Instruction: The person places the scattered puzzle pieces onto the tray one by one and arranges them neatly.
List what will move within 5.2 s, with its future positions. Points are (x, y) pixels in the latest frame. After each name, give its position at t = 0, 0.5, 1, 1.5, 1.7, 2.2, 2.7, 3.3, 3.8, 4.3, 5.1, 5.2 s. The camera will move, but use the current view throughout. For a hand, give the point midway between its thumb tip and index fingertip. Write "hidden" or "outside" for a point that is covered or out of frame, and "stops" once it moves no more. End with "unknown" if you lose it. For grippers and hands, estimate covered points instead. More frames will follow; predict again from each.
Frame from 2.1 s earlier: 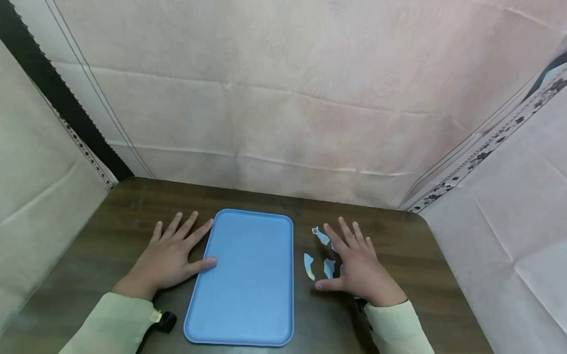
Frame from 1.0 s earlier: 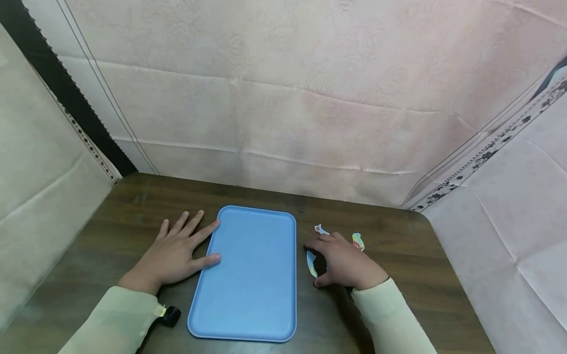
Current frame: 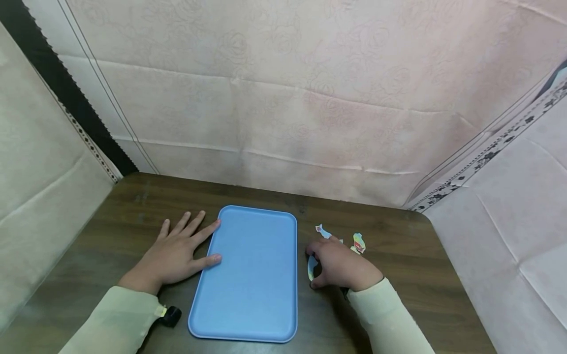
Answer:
curved blue and yellow puzzle piece: (311, 267) (309, 268) (306, 257) (282, 232) (268, 224) (234, 221) (224, 225) stops
right hand: (309, 272) (308, 271) (303, 260) (280, 234) (265, 226) (230, 223) (219, 226) (221, 226) (248, 212) (293, 204) (346, 224) (350, 228)

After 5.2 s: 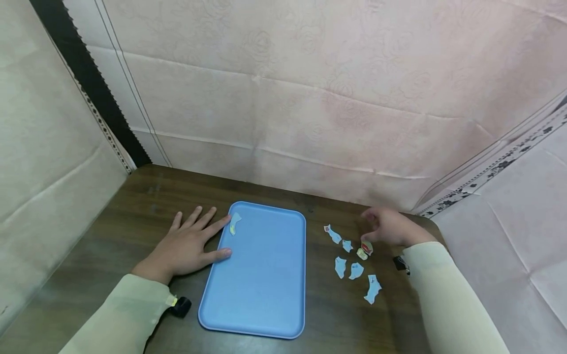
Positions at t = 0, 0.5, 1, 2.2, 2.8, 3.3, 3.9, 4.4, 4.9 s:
yellow, green and red puzzle piece: (367, 248) (367, 244) (366, 244) (367, 243) (360, 233) (340, 227) (308, 223) (283, 226) (258, 224)
right hand: (359, 230) (364, 244) (363, 247) (366, 247) (357, 237) (338, 231) (305, 225) (279, 228) (255, 225)

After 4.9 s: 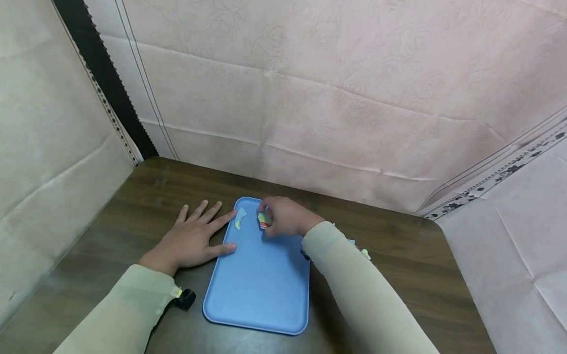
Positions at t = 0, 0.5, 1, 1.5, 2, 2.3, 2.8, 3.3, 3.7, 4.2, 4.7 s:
blue puzzle piece with red tip: (339, 234) (339, 234) (339, 234) (339, 234) (339, 234) (339, 234) (337, 233) (336, 233) (335, 233) (327, 227) (308, 224)
right hand: (261, 222) (252, 221) (253, 220) (284, 208) (313, 215) (323, 221) (331, 233) (331, 234) (330, 235) (323, 230) (304, 228)

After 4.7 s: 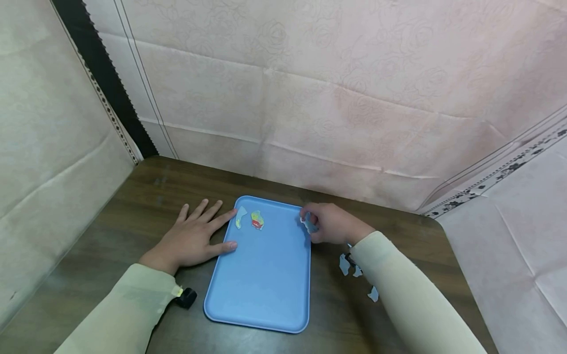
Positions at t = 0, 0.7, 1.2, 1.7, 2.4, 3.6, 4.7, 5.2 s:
blue puzzle piece with red tip: (308, 223) (284, 224) (275, 219) stops
right hand: (304, 227) (282, 228) (272, 221) (271, 220) (291, 208) (340, 250) (340, 267) (340, 267)

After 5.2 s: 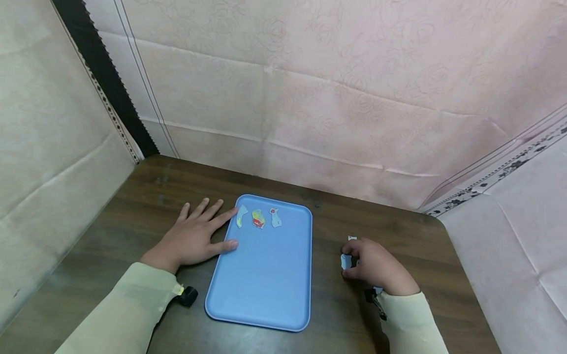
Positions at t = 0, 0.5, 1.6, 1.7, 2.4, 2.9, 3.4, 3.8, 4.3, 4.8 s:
oblong light blue puzzle piece: (346, 262) (345, 263) (332, 239) (328, 236) (308, 224) (298, 217) (291, 216) stops
right hand: (341, 266) (341, 266) (329, 242) (325, 239) (303, 226) (293, 220) (288, 217) (285, 217) (293, 215) (309, 222)

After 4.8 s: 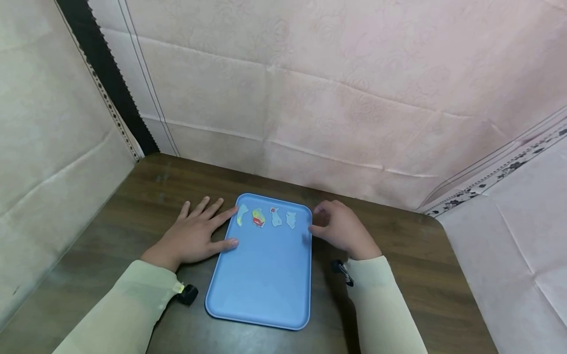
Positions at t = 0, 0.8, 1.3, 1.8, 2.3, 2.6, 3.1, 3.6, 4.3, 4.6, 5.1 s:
rounded light blue puzzle piece: hidden (362, 264) (362, 264) (362, 264) (361, 265) (361, 265) (358, 263) (341, 256) (291, 241) (271, 237) (246, 233)
right hand: (310, 222) (347, 237) (353, 262) (352, 268) (352, 269) (353, 269) (351, 268) (335, 259) (286, 244) (266, 239) (242, 235)

